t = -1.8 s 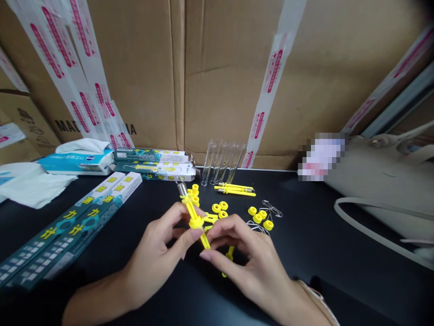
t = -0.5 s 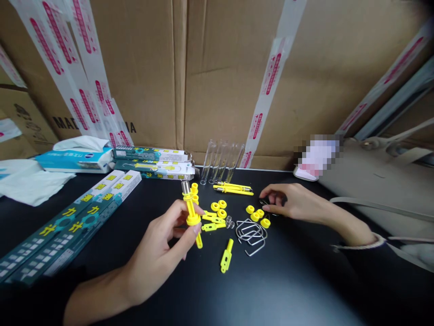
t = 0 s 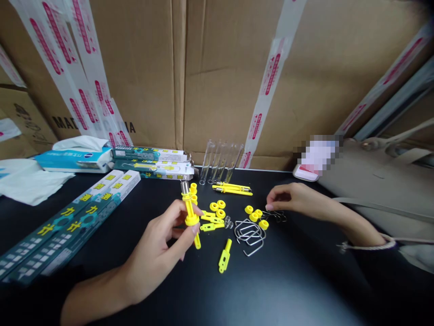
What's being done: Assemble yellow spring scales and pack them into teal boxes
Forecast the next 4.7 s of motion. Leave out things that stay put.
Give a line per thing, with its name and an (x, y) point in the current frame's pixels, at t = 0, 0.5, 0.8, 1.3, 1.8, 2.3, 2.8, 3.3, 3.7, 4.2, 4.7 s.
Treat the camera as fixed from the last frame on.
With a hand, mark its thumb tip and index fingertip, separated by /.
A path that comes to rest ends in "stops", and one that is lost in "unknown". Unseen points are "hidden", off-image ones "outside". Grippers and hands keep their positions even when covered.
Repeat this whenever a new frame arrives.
yellow rod with metal spring and collar: (191, 217) (191, 216) (189, 212) (188, 211) (191, 213) (193, 215) (186, 210) (186, 210) (192, 215) stops
metal wire hook: (271, 207) (239, 200) (217, 220) (207, 235) (199, 251) (196, 254) (195, 248) (199, 238) (197, 242) (197, 235) (196, 246)
left hand: (199, 220)/(200, 219) (201, 219)/(202, 217) (198, 214)/(199, 212) (197, 213)/(198, 212) (201, 215)/(202, 214) (201, 219)/(204, 219) (193, 215)/(197, 210) (197, 214)/(195, 211) (203, 221)/(198, 223) stops
right hand: (262, 207)/(269, 208) (244, 192)/(246, 199) (229, 206)/(233, 217) (205, 241)/(202, 218) (197, 253)/(196, 225) (197, 259)/(195, 226) (200, 245)/(196, 225) (207, 243)/(203, 222) (210, 247)/(199, 237) (218, 248)/(202, 234) (213, 249)/(207, 244)

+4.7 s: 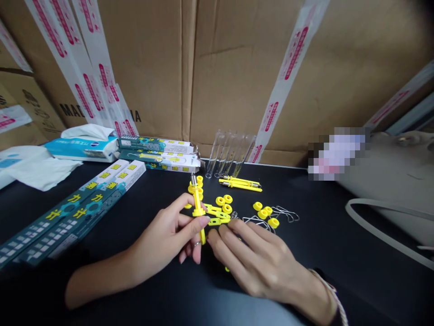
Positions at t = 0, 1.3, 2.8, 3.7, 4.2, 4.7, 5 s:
metal wire hook: (201, 243) (200, 240) (200, 243) (203, 246) (217, 225) (218, 244) (212, 243)
left hand: (213, 214)/(203, 217) (212, 215)/(203, 217) (215, 217)/(200, 220) (215, 215)/(203, 221) (209, 211)/(204, 213) (209, 213)/(207, 207) (209, 213)/(206, 204)
right hand: (218, 246)/(212, 240) (222, 248)/(215, 242) (226, 254)/(214, 244) (222, 246)/(216, 240) (230, 217)/(221, 225) (201, 247)/(203, 252) (207, 241)/(206, 253)

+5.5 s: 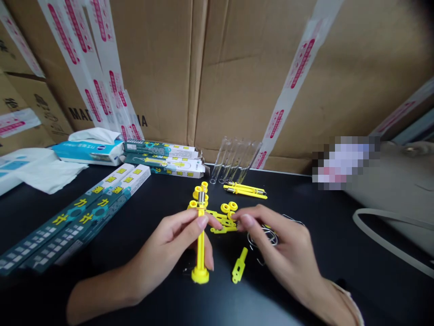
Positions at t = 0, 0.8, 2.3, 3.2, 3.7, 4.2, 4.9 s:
yellow rod with metal spring and collar: (201, 241) (202, 254) (187, 247) (187, 246) (189, 247) stops
metal wire hook: (189, 271) (208, 303) (178, 297) (177, 292) (177, 294) stops
flat yellow slotted connector: (223, 229) (223, 229) (223, 229) (221, 235) (229, 218) (228, 241) (229, 231)
left hand: (211, 213)/(219, 227) (225, 233)/(224, 219) (215, 211)/(212, 232) (220, 219)/(211, 219) (219, 228)/(213, 223) (216, 232)/(208, 242) (213, 232)/(210, 231)
right hand: (241, 220)/(235, 227) (257, 209)/(251, 211) outside (230, 235)/(225, 236) (233, 224)/(226, 216) (229, 240)/(214, 253) (231, 233)/(217, 231)

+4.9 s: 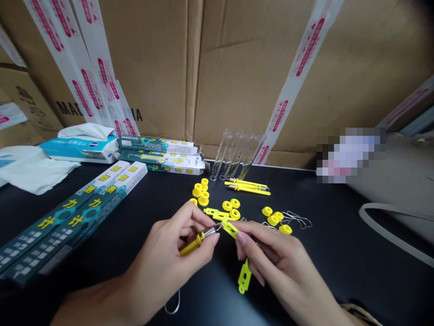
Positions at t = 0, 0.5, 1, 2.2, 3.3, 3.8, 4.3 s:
flat yellow slotted connector: (233, 231) (231, 232) (231, 232) (254, 233) (255, 281) hidden hidden
left hand: (215, 232)/(212, 232) (215, 232)/(209, 235) (215, 238)/(217, 237) (216, 239)/(218, 242) (208, 237)/(216, 243) (204, 239)/(215, 246) (202, 238)/(214, 244)
right hand: (235, 233)/(219, 231) (233, 238)/(216, 227) (233, 240)/(216, 225) (246, 229)/(234, 242) (245, 283)/(221, 241) unknown

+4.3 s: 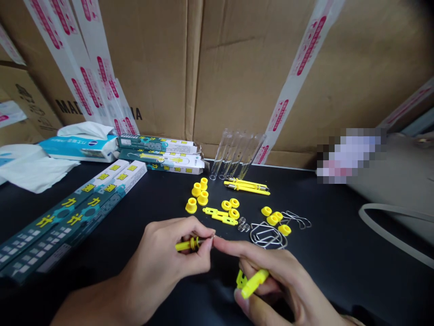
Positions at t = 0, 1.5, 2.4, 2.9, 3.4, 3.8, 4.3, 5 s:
yellow rod with metal spring and collar: (184, 245) (194, 251) (194, 258) (197, 256) (198, 256) (190, 256) stops
flat yellow slotted connector: hidden (249, 261) (259, 253) (246, 269) (241, 268) (236, 272) (236, 272) (237, 252)
left hand: (200, 237)/(213, 243) (207, 244)/(215, 252) (207, 250)/(216, 265) (210, 247)/(218, 258) (213, 250)/(223, 258) (212, 252)/(217, 273) (206, 250)/(217, 266) (203, 247)/(212, 264)

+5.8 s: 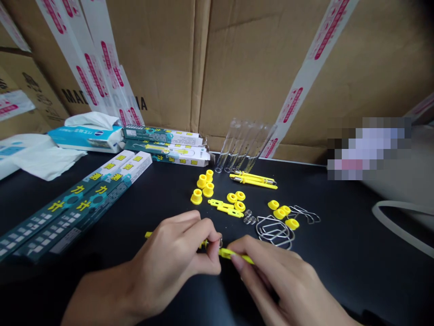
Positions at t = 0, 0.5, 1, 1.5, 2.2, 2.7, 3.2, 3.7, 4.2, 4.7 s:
flat yellow slotted connector: (235, 256) (236, 244) (233, 246) (236, 246) (235, 251) (235, 250) (238, 253) (238, 246) (239, 245) (234, 240)
left hand: (204, 234)/(212, 252) (203, 238)/(210, 255) (202, 240)/(209, 256) (202, 244)/(208, 253) (201, 246)/(206, 253) (204, 247)/(205, 251) (197, 241)/(205, 243) (206, 240)/(213, 236) (210, 235)/(212, 242) (209, 236)/(215, 242)
right hand: (242, 258)/(235, 278) (245, 252)/(238, 269) (247, 257)/(240, 280) (240, 253)/(240, 278) (242, 255)/(235, 278) (238, 252)/(239, 281) (231, 251)/(237, 279) (230, 241)/(232, 264) (230, 242)/(235, 265) (225, 234)/(231, 258)

